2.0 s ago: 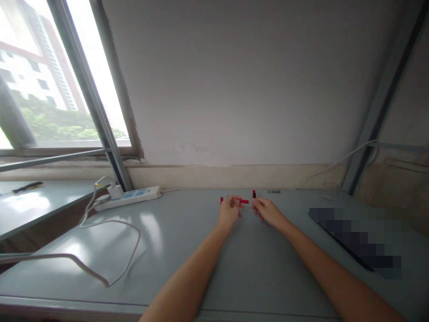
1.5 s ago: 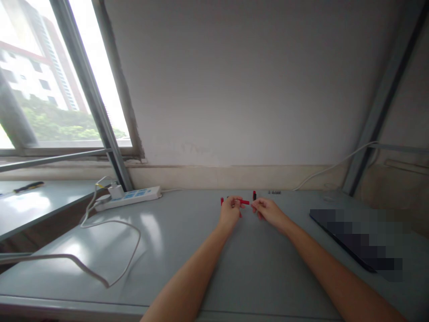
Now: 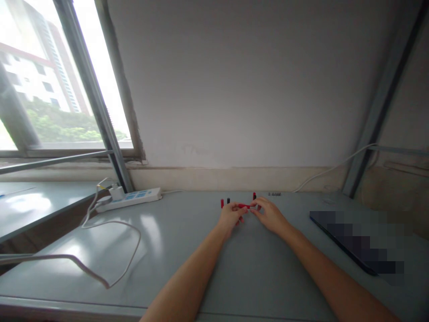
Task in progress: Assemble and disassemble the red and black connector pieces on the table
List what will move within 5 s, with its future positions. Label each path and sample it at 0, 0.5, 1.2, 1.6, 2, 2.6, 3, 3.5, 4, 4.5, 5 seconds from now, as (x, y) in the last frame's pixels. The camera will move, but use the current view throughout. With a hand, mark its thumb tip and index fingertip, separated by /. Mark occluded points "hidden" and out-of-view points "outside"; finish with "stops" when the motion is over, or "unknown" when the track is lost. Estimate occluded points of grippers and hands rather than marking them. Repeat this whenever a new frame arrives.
red connector piece: (245, 207) (244, 209) (252, 206) (254, 201) stops
black connector piece: (229, 201) (229, 201) (229, 201) (229, 201) (229, 201) (229, 201) (229, 201) (236, 201) (243, 201) (249, 201) (249, 200)
left hand: (246, 207)/(247, 207) (246, 211)/(246, 210) (254, 209)/(255, 208) (253, 204)/(254, 205) (254, 207)/(253, 206) (250, 204)/(250, 204) (239, 206)/(236, 193) (231, 207)/(225, 192) (232, 201)/(234, 202) (243, 199)/(247, 198) (243, 200)/(247, 196)
right hand: (251, 209)/(249, 208) (263, 213)/(261, 211) (261, 207)/(261, 208) (260, 207)/(260, 210) (260, 207)/(260, 207) (263, 208)/(264, 209) (263, 209)/(263, 213) (257, 210)/(258, 216) (257, 210)/(257, 216) (256, 199)/(255, 208) (256, 199)/(255, 205)

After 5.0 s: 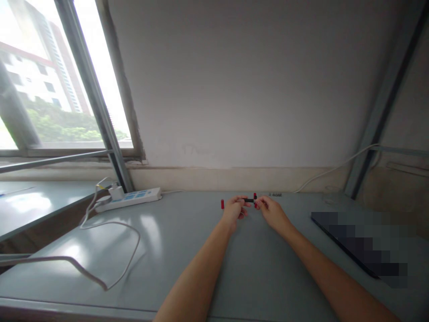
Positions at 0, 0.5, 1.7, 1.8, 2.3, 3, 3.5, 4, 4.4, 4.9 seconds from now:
black connector piece: (249, 200) (247, 200) (249, 206) (251, 208) (255, 205) stops
red connector piece: (223, 204) (223, 204) (223, 204) (223, 204) (223, 204) (223, 204) (228, 204) (234, 205) (239, 205) (244, 206)
left hand: (243, 200)/(247, 197) (240, 198)/(245, 199) (252, 211)/(250, 210) (253, 212)/(251, 211) (254, 210)/(254, 209) (257, 212)/(253, 211) (230, 203)/(230, 193) (222, 208)/(229, 202) (235, 204)/(239, 201) (240, 206)/(244, 203)
right hand: (257, 199)/(256, 206) (257, 202)/(254, 200) (267, 212)/(266, 212) (266, 212)/(266, 212) (262, 211)/(263, 213) (262, 211)/(263, 211) (260, 214)/(261, 218) (254, 213)/(256, 218) (252, 207)/(251, 211) (251, 206)/(252, 213)

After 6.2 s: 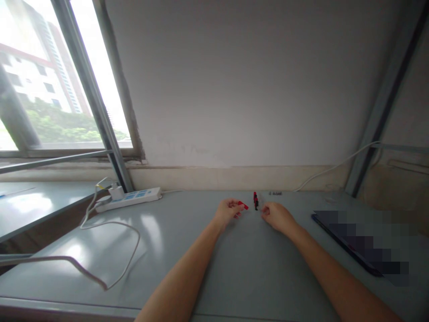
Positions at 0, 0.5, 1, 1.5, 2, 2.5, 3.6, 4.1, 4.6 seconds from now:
red connector piece: (244, 206) (248, 211) (256, 209) (257, 209) (258, 204) (260, 206) (236, 193) (216, 201) (217, 204)
left hand: (244, 206)/(244, 206) (251, 213)/(251, 213) (256, 213)/(256, 213) (257, 213)/(259, 205) (254, 202)/(255, 202) (257, 202)/(259, 202) (237, 197)/(238, 199) (217, 203)/(216, 206) (218, 206)/(217, 208)
right hand: (265, 215)/(261, 214) (264, 214)/(265, 215) (264, 214)/(265, 214) (264, 214)/(266, 215) (265, 214)/(264, 216) (268, 214)/(265, 214) (302, 203)/(310, 198) unknown

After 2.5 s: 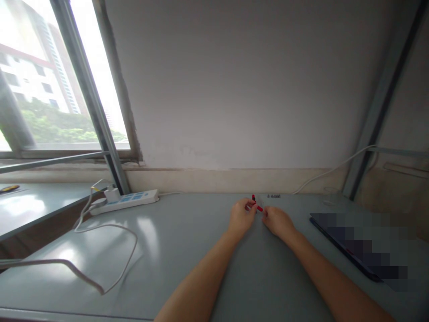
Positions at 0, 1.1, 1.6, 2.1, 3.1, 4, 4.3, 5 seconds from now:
black connector piece: (255, 209) (255, 209) (255, 209) (255, 209) (255, 209) (252, 209) (248, 209) (246, 211)
red connector piece: (259, 208) (234, 196) (214, 203) (215, 207) stops
left hand: (256, 205)/(257, 205) (235, 199)/(236, 201) (215, 205)/(214, 209) (216, 209)/(215, 211) (221, 206)/(214, 199) (250, 209)/(252, 209) (243, 210)/(245, 208) (242, 212)/(241, 210)
right hand: (266, 216)/(264, 217) (300, 206)/(308, 201) unknown

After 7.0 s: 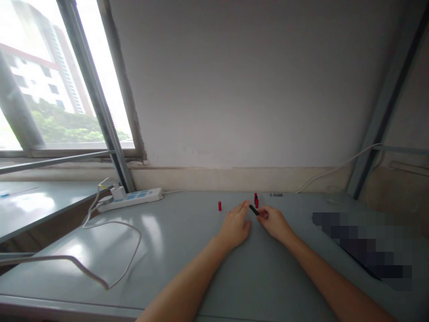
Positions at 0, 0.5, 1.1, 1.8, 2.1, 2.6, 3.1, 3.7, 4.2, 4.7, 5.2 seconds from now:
red connector piece: (257, 204) (257, 204) (257, 204) (257, 204) (257, 204) (257, 204) (257, 204) (253, 207) (245, 211) stops
black connector piece: (254, 210) (249, 206) (231, 205) (229, 205) stops
left hand: (248, 221)/(252, 202) (222, 214)/(219, 215) (223, 208)/(222, 210) (225, 211)/(223, 211) (223, 214)/(219, 208) (249, 218)/(247, 218) (256, 211)/(256, 195) (249, 207)/(253, 205) (240, 212)/(241, 211) stops
right hand: (258, 216)/(255, 214) (251, 214)/(251, 214) (233, 211)/(230, 211) (230, 212)/(230, 211) (230, 211)/(231, 209) (257, 218)/(257, 219) (264, 219)/(262, 211) (261, 217)/(260, 210) (260, 216)/(258, 210) (261, 206)/(260, 208) (260, 205)/(260, 207)

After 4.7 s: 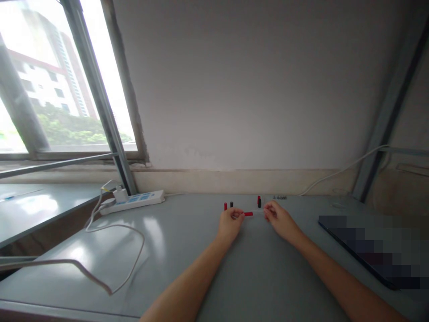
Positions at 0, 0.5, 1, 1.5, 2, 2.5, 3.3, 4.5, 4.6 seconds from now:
red connector piece: (249, 214) (249, 212) (252, 215) (248, 211) (240, 207) (238, 207) stops
black connector piece: (259, 204) (259, 204) (259, 204) (259, 204) (259, 204) (259, 204) hidden (257, 212) (257, 215)
left hand: (242, 214)/(244, 213) (245, 213)/(246, 211) (247, 213)/(247, 211) (242, 209)/(244, 208) (230, 203)/(230, 206) (231, 203)/(232, 207) (262, 219)/(260, 203) (254, 214)/(255, 213) (252, 216)/(254, 215)
right hand: (265, 208)/(263, 210) (263, 208)/(263, 210) (255, 218)/(255, 217) (250, 217)/(248, 216) (241, 213)/(239, 213) (237, 213)/(238, 213) (267, 212)/(264, 210) (262, 214)/(259, 208) (262, 213)/(259, 207)

